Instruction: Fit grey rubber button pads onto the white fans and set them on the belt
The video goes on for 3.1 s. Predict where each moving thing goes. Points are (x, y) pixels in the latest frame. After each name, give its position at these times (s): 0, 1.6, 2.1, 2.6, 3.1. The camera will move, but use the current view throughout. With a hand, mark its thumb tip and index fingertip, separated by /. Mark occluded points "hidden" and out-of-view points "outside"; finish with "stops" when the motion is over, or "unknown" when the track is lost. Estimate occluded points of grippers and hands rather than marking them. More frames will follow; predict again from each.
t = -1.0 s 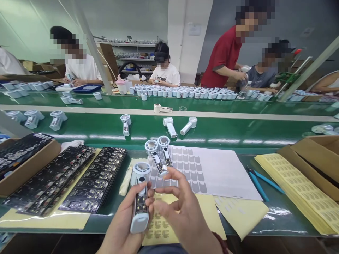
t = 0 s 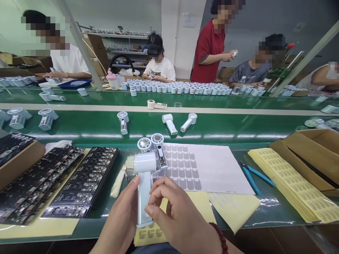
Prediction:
white handheld fan: (145, 185) (162, 120) stops
white handheld fan: (123, 122) (132, 122) (121, 130) (128, 194) (128, 201)
left hand: (141, 175)/(149, 173) (137, 116)/(135, 116) (121, 127)/(131, 128) (135, 181)/(135, 182) (140, 180)/(132, 188)
right hand: (148, 212)/(149, 213) (196, 157)/(192, 150) (194, 155)/(195, 147) (149, 219)/(154, 186) (134, 226)/(140, 191)

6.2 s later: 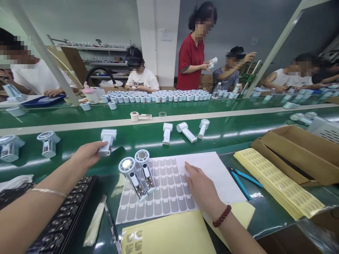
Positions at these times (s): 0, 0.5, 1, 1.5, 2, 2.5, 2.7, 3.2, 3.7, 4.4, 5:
white handheld fan: (107, 141) (121, 143) stops
white handheld fan: (132, 176) (132, 176) (93, 185) (100, 251) (108, 253) (102, 252) (103, 250) outside (104, 245) (127, 207) (117, 134)
left hand: (110, 142)/(111, 140) (128, 154)/(129, 141) (100, 187)/(92, 159) (106, 216)/(122, 209) (124, 208)/(126, 208) (124, 209)/(122, 212) (124, 211)/(121, 213) (126, 242)/(126, 225) (129, 224)/(129, 213) (134, 191)/(142, 187) (119, 132)/(118, 134)
right hand: (190, 176)/(183, 164) (189, 177)/(181, 171) (189, 177)/(186, 164) (180, 190)/(184, 170) outside/(134, 226) outside/(129, 223) outside/(140, 205) (145, 228)/(142, 237) (141, 238)/(143, 243) (142, 218)/(138, 226) (195, 188)/(187, 176)

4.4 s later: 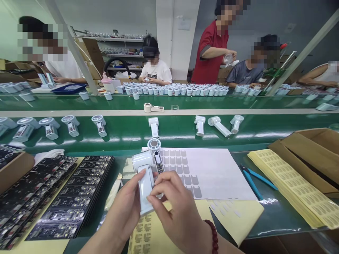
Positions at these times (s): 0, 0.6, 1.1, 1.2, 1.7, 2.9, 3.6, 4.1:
white handheld fan: (145, 180) (134, 119) (137, 124) stops
white handheld fan: (99, 125) (99, 125) (104, 123) (105, 122) (123, 173) (126, 207) (123, 213) (136, 198)
left hand: (146, 172)/(153, 170) (133, 120)/(131, 122) (111, 119)/(109, 120) (110, 119)/(109, 121) (121, 173)/(128, 167) (140, 188)/(133, 191) (142, 211)/(140, 199) (133, 183)/(141, 179)
right hand: (154, 194)/(151, 200) (202, 179)/(196, 167) (199, 178)/(195, 167) (199, 179)/(196, 168) (185, 186)/(188, 173) (133, 229)/(147, 184) (153, 213)/(151, 221) (143, 222)/(144, 225)

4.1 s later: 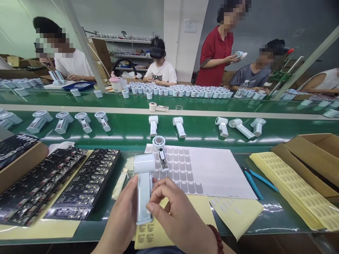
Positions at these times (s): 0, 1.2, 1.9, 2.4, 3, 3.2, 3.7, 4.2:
white handheld fan: (161, 152) (161, 152) (156, 152) (133, 184) (139, 196) stops
white handheld fan: (144, 186) hidden (147, 126) stops
right hand: (149, 208)/(150, 211) (207, 186)/(201, 174) (205, 187)/(201, 174) (202, 186)/(203, 174) (147, 223)/(153, 188) (145, 219)/(152, 185) (143, 215)/(151, 185) (141, 217)/(148, 183)

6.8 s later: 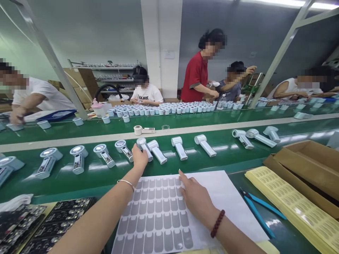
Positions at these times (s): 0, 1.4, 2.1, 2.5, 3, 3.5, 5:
white handheld fan: (144, 147) (142, 172) stops
white handheld fan: (124, 150) outside outside outside outside hidden (168, 157)
white handheld fan: (104, 155) (104, 155) (104, 155) (104, 155) (104, 155) (104, 155) (137, 148)
left hand: (143, 144)/(137, 142) (127, 238)/(127, 240) (122, 244)/(118, 252) (116, 252)/(118, 250) outside unknown
right hand: (186, 190)/(178, 173) outside/(138, 252) outside outside/(144, 249) outside outside (185, 191)/(176, 181)

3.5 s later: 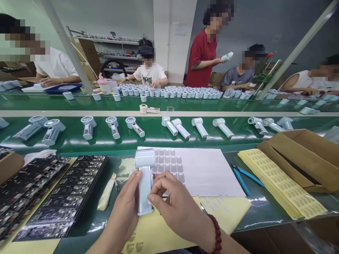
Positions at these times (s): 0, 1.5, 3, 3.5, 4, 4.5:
white handheld fan: (135, 126) (143, 123) (130, 199) (125, 198) (132, 190) (148, 171)
right hand: (152, 198)/(152, 202) (183, 160)/(176, 153) (136, 216)/(149, 181) (147, 244)/(144, 244) (150, 218)/(150, 222) (155, 187)/(151, 192)

